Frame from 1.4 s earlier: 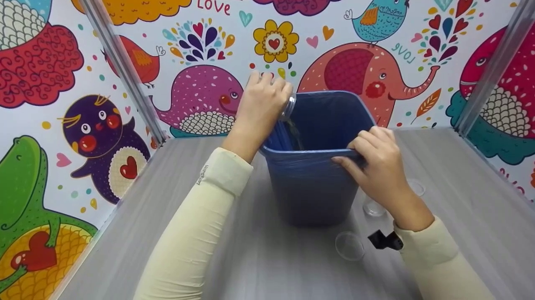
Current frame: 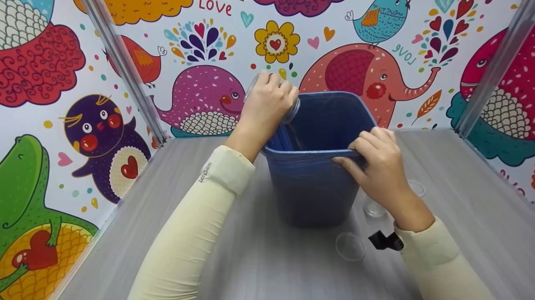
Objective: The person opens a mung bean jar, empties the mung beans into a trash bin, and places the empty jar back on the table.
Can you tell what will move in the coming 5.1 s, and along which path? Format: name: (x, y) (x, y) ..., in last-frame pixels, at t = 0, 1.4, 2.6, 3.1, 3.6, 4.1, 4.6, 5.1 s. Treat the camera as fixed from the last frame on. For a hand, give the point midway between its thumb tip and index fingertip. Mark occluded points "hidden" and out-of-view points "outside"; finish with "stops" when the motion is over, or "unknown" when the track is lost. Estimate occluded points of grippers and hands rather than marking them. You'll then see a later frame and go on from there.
clear plastic jar: (273, 98) (280, 101) hidden (285, 102) (281, 100) (265, 93) (253, 98) (238, 115)
left hand: (282, 100) (296, 104) unknown

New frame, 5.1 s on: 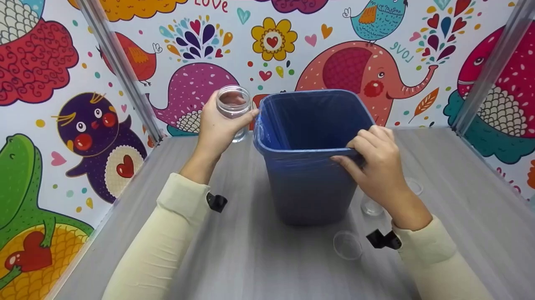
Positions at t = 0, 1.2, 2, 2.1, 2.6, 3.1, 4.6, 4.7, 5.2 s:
clear plastic jar: (235, 113) (238, 188) (272, 224) (278, 228) (303, 238) stops
left hand: (246, 104) (249, 183) (285, 223) (290, 227) (313, 240) (313, 240) (308, 241) (304, 241) (271, 219)

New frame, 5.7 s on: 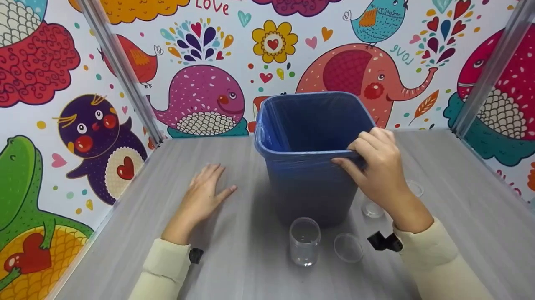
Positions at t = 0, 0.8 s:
left hand: (230, 181) (213, 179)

